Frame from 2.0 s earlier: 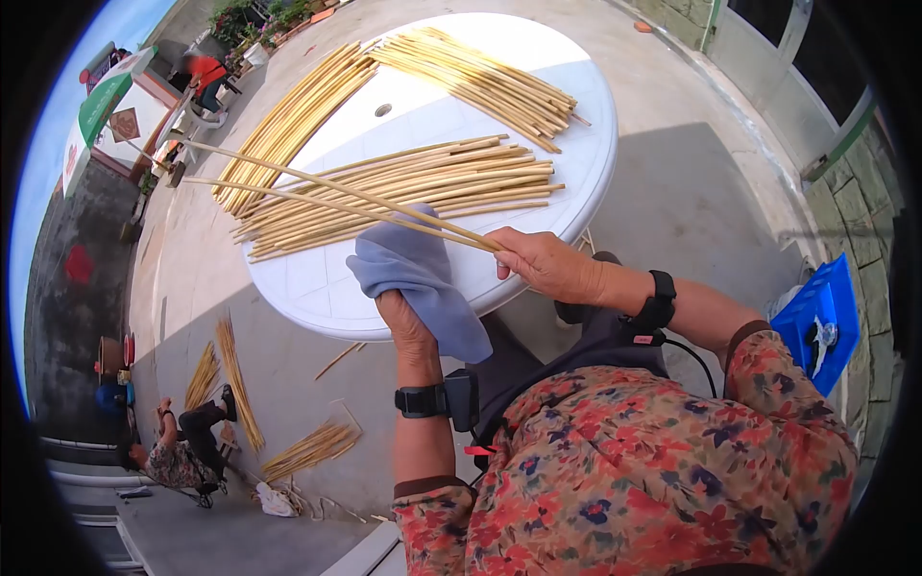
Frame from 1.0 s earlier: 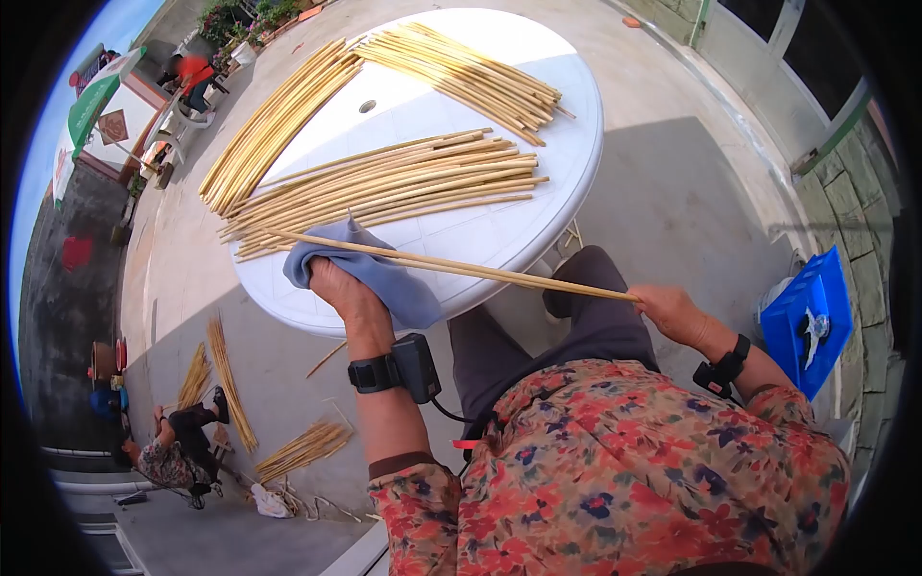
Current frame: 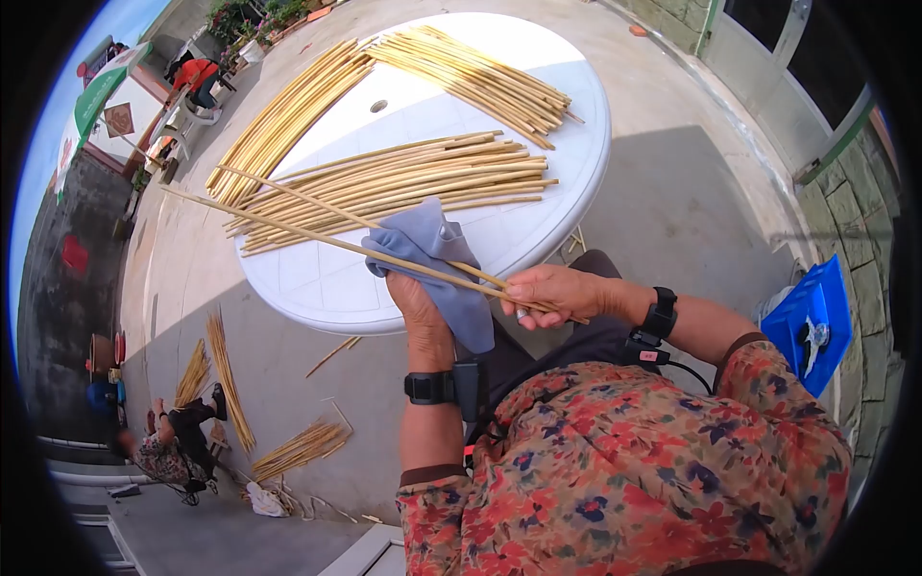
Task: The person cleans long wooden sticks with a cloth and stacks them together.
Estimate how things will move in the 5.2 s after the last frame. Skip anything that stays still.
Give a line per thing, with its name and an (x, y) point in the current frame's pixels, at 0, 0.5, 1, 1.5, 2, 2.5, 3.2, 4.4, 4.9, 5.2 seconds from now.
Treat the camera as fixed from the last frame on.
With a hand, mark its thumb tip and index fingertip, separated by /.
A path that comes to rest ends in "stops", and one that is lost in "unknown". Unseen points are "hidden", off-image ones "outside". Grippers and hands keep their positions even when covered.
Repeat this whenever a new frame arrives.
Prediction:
blue cloth: (432, 264) (419, 268) (333, 272) (341, 274) (338, 280) (343, 272) (345, 279) (344, 264) stops
pair of long wooden sticks: (360, 236) (405, 263) (569, 230) (603, 99) (516, 23) (484, 24) (503, 38) hidden hidden hidden
pair of long wooden sticks: hidden hidden hidden hidden hidden hidden hidden (421, 214) (417, 217) (391, 219)
left hand: (391, 235)/(415, 219) (384, 236)/(394, 227) (296, 249)/(309, 242) (322, 241)/(332, 246) (320, 243)/(336, 255) (324, 245)/(335, 247) (324, 251)/(335, 254) (321, 241)/(337, 244) (320, 242)/(332, 240) (320, 248)/(336, 250)
right hand: (511, 281)/(512, 309) (547, 291)/(546, 306) (696, 300)/(697, 297) (685, 219)/(677, 217) (629, 103)/(622, 100) (551, 58)/(545, 51) (564, 66)/(559, 71) (507, 213)/(503, 207) (508, 207)/(506, 202) (501, 191)/(499, 188)

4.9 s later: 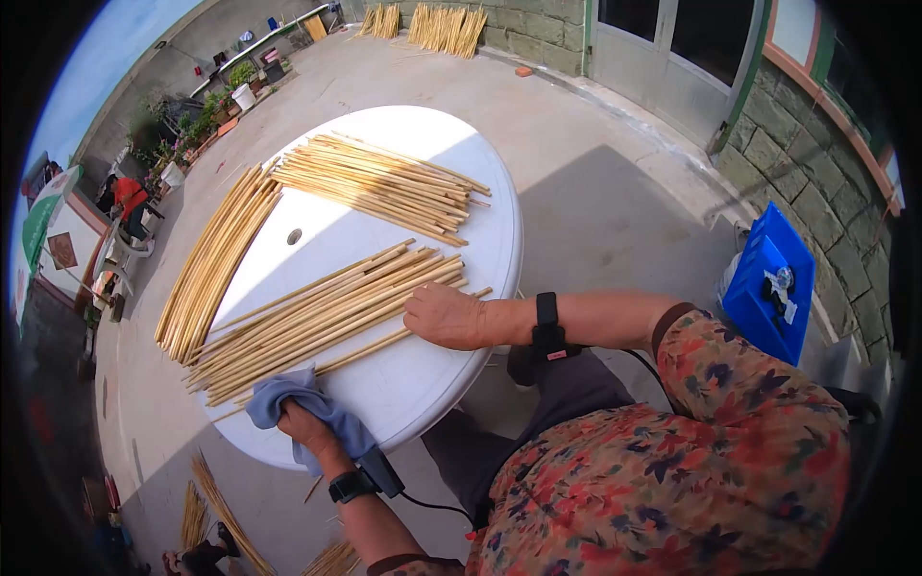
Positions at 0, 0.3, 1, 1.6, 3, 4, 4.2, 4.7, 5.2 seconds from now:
blue cloth: (307, 406) (307, 409) (358, 395) (356, 383) (382, 356) (333, 337) (374, 309) (397, 313) (374, 347)
pair of long wooden sticks: (353, 354) (332, 360) (275, 351) (325, 377) (296, 334) (556, 205) (553, 136) (304, 274) (378, 346)
left hand: (279, 389)/(288, 385) (280, 396)/(295, 394) (317, 385)/(330, 358) (311, 363)/(330, 357) (348, 328)/(364, 322) (309, 291)/(319, 299) (345, 278)/(355, 284) (371, 303)/(384, 295) (346, 321)/(358, 306)
right hand: (427, 323)/(424, 319) (417, 311)/(414, 309) (404, 355)/(410, 371) (480, 380)/(485, 373) (461, 367)/(434, 345) (694, 296)/(687, 283) (645, 256)/(633, 247) (449, 331)/(444, 341) (501, 376)/(500, 366)

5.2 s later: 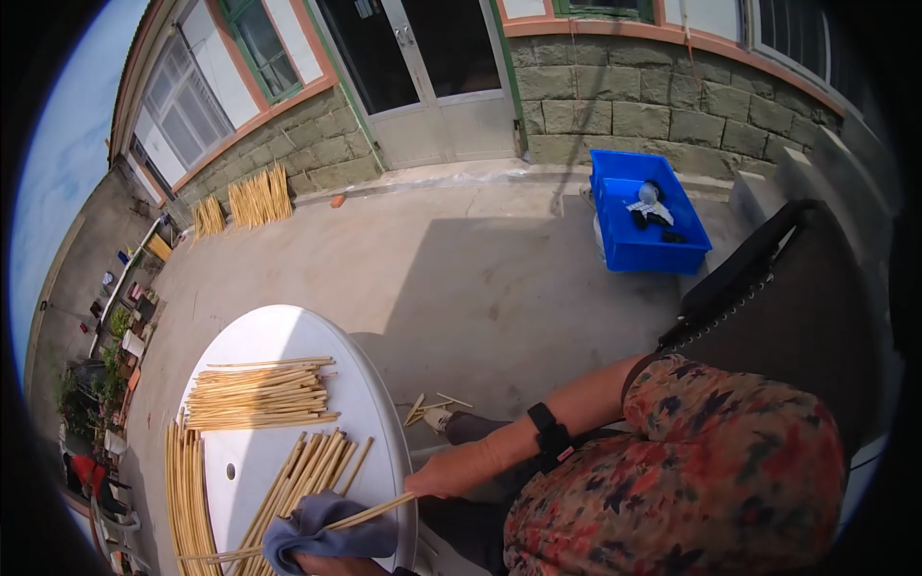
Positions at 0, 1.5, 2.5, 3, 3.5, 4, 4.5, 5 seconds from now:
blue cloth: (326, 530) (329, 503) (390, 538) outside (330, 537) (348, 527) (324, 561) (318, 566)
pair of long wooden sticks: (320, 530) (280, 509) (434, 483) (412, 388) (276, 498) (273, 536) (424, 496) (380, 334)
left hand: (290, 523)/(294, 506) (293, 505)/(298, 483) (420, 524)/(417, 513) outside/(318, 571) (299, 546)/(295, 527) (301, 525)/(301, 518) (283, 546)/(279, 544) (275, 571)/(275, 552)
right hand: (430, 496)/(426, 488) (432, 487)/(429, 491) (465, 434)/(462, 432) (515, 296)/(505, 292) (395, 474)/(393, 486) (382, 510)/(379, 508) (535, 412)/(525, 410) (546, 346)/(544, 354)

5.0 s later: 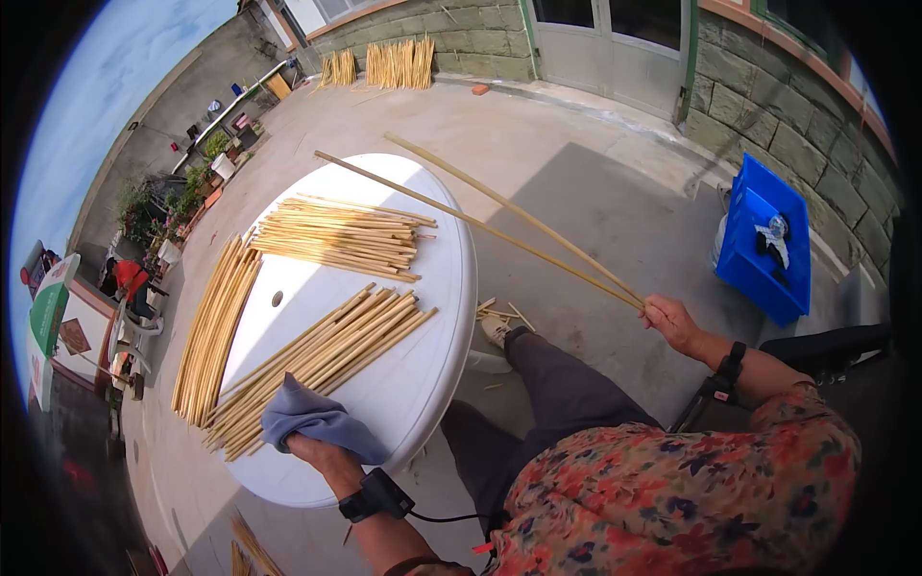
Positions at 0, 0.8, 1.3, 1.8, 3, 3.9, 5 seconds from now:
blue cloth: (317, 420) (352, 397) (289, 428) (296, 427) (304, 466) stops
pair of long wooden sticks: (497, 216) (299, 395) (485, 338) (433, 282) (216, 227) hidden hidden
bundle of wooden sticks: (340, 236) (340, 236) (340, 236) (340, 236) (340, 236) (332, 260) (334, 255)
left hand: (272, 411)/(283, 391) (311, 387)/(322, 373) (247, 417)/(252, 408) (294, 430)/(286, 431) (228, 213)/(244, 216) (333, 265)/(343, 275) (331, 242)/(340, 251)
right hand: (649, 305)/(641, 313) (415, 396)/(427, 415) (630, 338)/(631, 352) (586, 330)/(583, 333) (407, 191)/(399, 185) (332, 246)/(356, 239) (336, 258)/(350, 253)

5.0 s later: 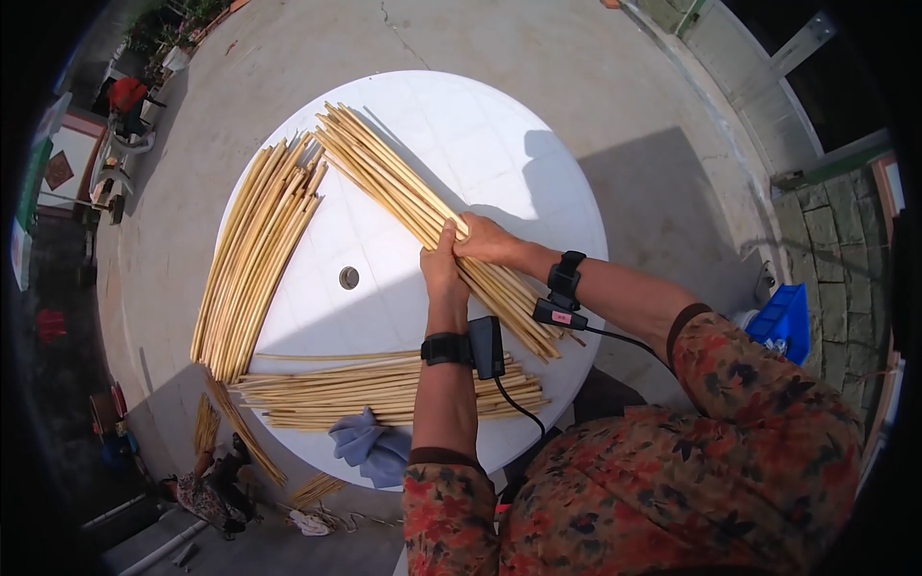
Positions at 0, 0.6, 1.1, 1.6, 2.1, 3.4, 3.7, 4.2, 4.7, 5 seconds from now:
bundle of wooden sticks: (439, 228) (388, 153) (344, 188) (346, 204) (350, 182) (689, 61) (765, 127) (804, 135) (754, 35) outside
left hand: (446, 219)/(448, 224) (437, 168)/(386, 151) (452, 218)/(386, 195) (435, 242)/(383, 204) (447, 213)/(380, 177) (763, 219)/(688, 112) (790, 205)/(755, 145) (824, 171)/(801, 129) (768, 68)/(744, 44) (727, 18)/(708, 2)
right hand: (446, 243)/(457, 224) (422, 198)/(421, 124) (429, 247)/(420, 165) (430, 264)/(412, 155) (419, 263)/(404, 177) (690, 229)/(675, 158) (762, 207)/(748, 172) (805, 170)/(795, 147) (755, 71)/(745, 56) (715, 14)/(710, 7)

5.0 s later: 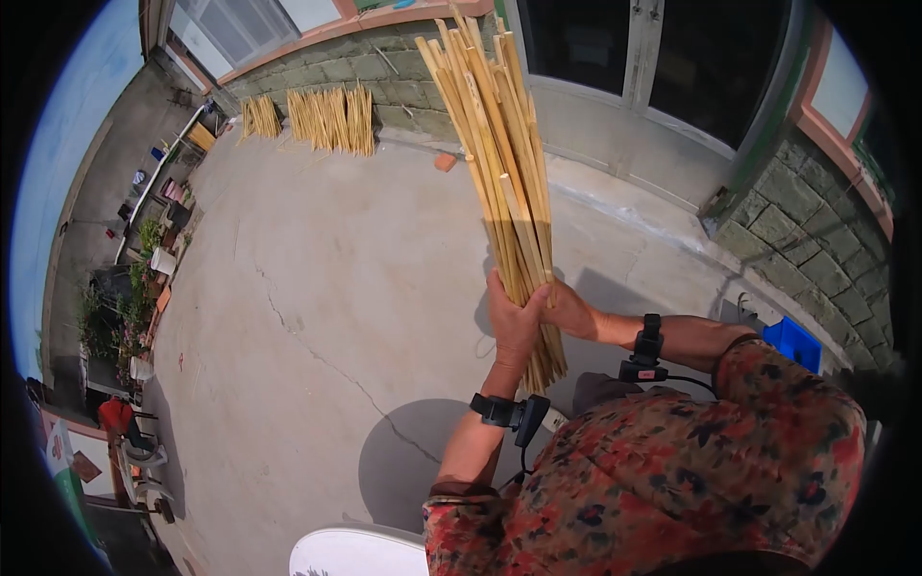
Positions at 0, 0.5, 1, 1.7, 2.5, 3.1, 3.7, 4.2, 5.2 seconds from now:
bundle of wooden sticks: (507, 209) (357, 148) (352, 99) (412, 84) (419, 124) (416, 119) (421, 125) stops
left hand: (544, 281)/(508, 260) (396, 180)/(375, 176) (365, 119)/(358, 117) (400, 99)/(399, 96) (414, 133)/(415, 126) stops
right hand: (522, 312)/(514, 271) (389, 202)/(389, 188) (361, 135)/(368, 127) (392, 107)/(404, 104) (409, 138)/(419, 133) (409, 139)/(418, 135) (418, 139)/(427, 135) (426, 138)/(430, 137) (428, 138)/(442, 134)

